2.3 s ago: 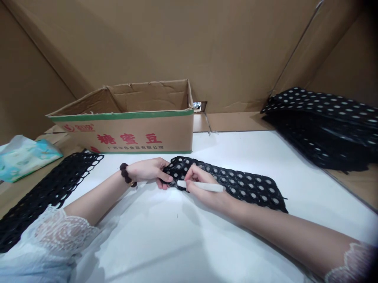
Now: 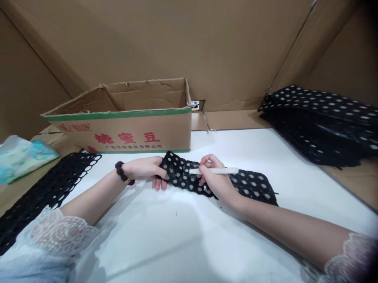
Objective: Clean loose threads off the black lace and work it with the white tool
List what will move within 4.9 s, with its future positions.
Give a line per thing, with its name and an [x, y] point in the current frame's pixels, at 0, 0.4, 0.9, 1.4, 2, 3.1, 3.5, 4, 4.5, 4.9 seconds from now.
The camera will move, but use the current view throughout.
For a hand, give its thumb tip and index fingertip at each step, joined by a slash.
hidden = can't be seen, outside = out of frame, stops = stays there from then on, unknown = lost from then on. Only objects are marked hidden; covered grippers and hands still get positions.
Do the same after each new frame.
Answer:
black lace strip with round holes: [221, 181] [221, 179] [222, 179] [223, 178] [216, 179] [213, 182] [212, 181] [216, 181] [211, 182] [211, 182]
slim white hand tool: [214, 171] [204, 175] [202, 176] [202, 176] [212, 171] [205, 170] [203, 173] [200, 174] [203, 169] [201, 171]
left hand: [171, 178]/[167, 184] [178, 173]/[175, 176] [182, 173]/[180, 176] [180, 172]/[179, 174] [171, 180]/[181, 170] [177, 171]/[180, 171] [176, 170]/[177, 171] [177, 174]/[178, 176] [177, 167]/[178, 165] [175, 166]/[177, 166]
right hand: [199, 168]/[200, 166] [191, 171]/[194, 172] [189, 173]/[192, 175] [189, 172]/[190, 174] [199, 170]/[200, 171] [191, 166]/[195, 169] [189, 170]/[193, 172] [186, 171]/[189, 173] [188, 164]/[192, 167] [186, 167]/[191, 170]

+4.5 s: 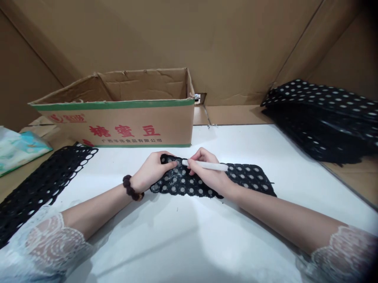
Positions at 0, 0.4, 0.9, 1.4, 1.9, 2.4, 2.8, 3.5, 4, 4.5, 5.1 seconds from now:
slim white hand tool: [205, 165] [203, 167] [195, 169] [208, 158] [209, 158] [206, 168] [200, 180] [215, 175] [215, 176] [208, 195] [216, 178]
left hand: [178, 162]/[179, 161] [176, 161]/[178, 161] [178, 165]/[180, 158] [170, 162]/[178, 162] [176, 162]/[180, 166] [180, 166]/[178, 170] [180, 170]/[179, 175] [185, 170]/[184, 171] [186, 177]/[180, 179] [187, 178]/[181, 184] [189, 177]/[177, 183]
right hand: [190, 160]/[194, 162] [188, 162]/[193, 165] [184, 162]/[187, 164] [192, 158]/[195, 160] [195, 155]/[199, 158] [191, 161]/[193, 165] [185, 164]/[183, 163] [198, 166]/[209, 178] [198, 171]/[212, 180] [191, 177]/[195, 183] [201, 176]/[203, 170]

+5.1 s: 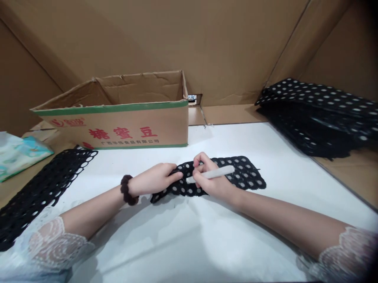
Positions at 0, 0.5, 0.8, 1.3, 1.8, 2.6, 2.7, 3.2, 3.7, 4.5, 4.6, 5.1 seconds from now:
slim white hand tool: [210, 175] [208, 176] [204, 189] [210, 165] [200, 164] [200, 166] [201, 166] [200, 165] [198, 166] [208, 163] [208, 164] [205, 165]
left hand: [185, 175]/[174, 181] [183, 184]/[175, 187] [185, 182]/[178, 189] [181, 182]/[176, 158] [174, 186]/[171, 183] [175, 183]/[170, 187] [175, 184]/[169, 187] [177, 184]/[170, 187] [176, 180]/[171, 186] [186, 182]/[180, 187] [185, 183]/[179, 187] [184, 179]/[180, 186]
right hand: [196, 173]/[198, 168] [193, 174]/[195, 173] [189, 179]/[191, 177] [189, 164]/[196, 168] [190, 164]/[195, 174] [190, 168]/[195, 174] [191, 169]/[194, 175] [190, 169]/[193, 175] [189, 171]/[193, 176] [197, 167]/[203, 172] [198, 167]/[203, 173] [195, 172]/[201, 176]

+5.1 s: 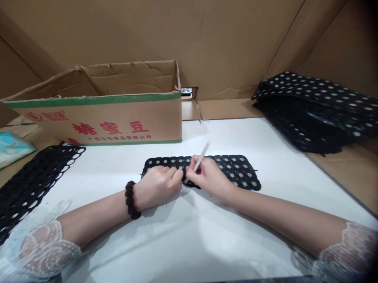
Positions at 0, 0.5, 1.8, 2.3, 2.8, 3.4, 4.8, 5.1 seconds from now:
black lace strip with round holes: [201, 171] [201, 171] [199, 172] [199, 172] [199, 174] [196, 176] stops
slim white hand tool: [198, 162] [203, 158] [202, 156] [199, 158] [206, 155] [207, 168] [208, 164] [208, 164]
left hand: [177, 177]/[173, 184] [174, 178]/[172, 182] [180, 177]/[175, 178] [178, 174]/[175, 173] [175, 167]/[178, 158] [176, 163]/[179, 159] [174, 159]/[176, 159] [176, 160]/[177, 159]
right hand: [188, 169]/[195, 174] [191, 162]/[195, 167] [189, 160]/[193, 165] [186, 161]/[193, 167] [197, 156]/[202, 153] [197, 167]/[197, 163] [193, 165]/[193, 159] [195, 169]/[193, 163]

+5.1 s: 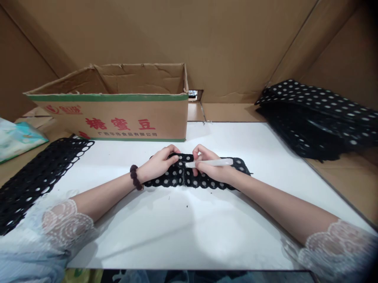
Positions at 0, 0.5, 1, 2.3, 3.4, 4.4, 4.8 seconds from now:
slim white hand tool: [210, 163] [209, 171] [199, 182] [208, 174] [210, 166] [204, 172] [208, 173]
left hand: [179, 157]/[180, 157] [178, 166]/[178, 165] [178, 167]/[177, 167] [181, 163]/[179, 164] [183, 164]/[181, 158] [182, 168]/[177, 167] [182, 167]/[175, 161]
right hand: [198, 167]/[196, 160] [198, 170]/[198, 167] [189, 169]/[187, 167] [197, 168]/[198, 166] [197, 166]/[199, 163] [191, 166]/[192, 165] [195, 170]/[196, 168]

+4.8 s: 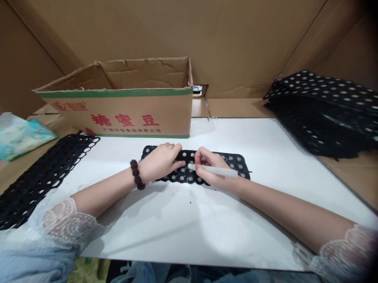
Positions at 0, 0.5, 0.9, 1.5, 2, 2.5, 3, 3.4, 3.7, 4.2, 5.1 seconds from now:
black lace strip with round holes: [193, 167] [192, 168] [191, 167] [192, 167] [192, 167] [188, 167] [187, 167] [189, 167] [190, 168] [186, 168] [185, 169]
slim white hand tool: [213, 170] [211, 172] [211, 169] [212, 178] [209, 166] [210, 171] [209, 172] [208, 177] [204, 189] [221, 162] [216, 156]
left hand: [186, 164]/[179, 157] [186, 170]/[177, 169] [185, 166]/[176, 168] [188, 165]/[179, 171] [186, 168]/[177, 168] [178, 169]/[172, 168] [180, 171]/[169, 172] [183, 172]/[174, 175] [184, 172]/[176, 176] [177, 170]/[172, 164] [186, 154]/[181, 159]
right hand: [199, 166]/[200, 164] [198, 170]/[199, 168] [199, 169]/[201, 166] [195, 170]/[197, 168] [197, 165]/[200, 161] [197, 172]/[200, 167] [196, 174]/[200, 169] [192, 174]/[196, 173] [190, 174]/[190, 174] [204, 155]/[210, 156] [199, 152]/[204, 151]

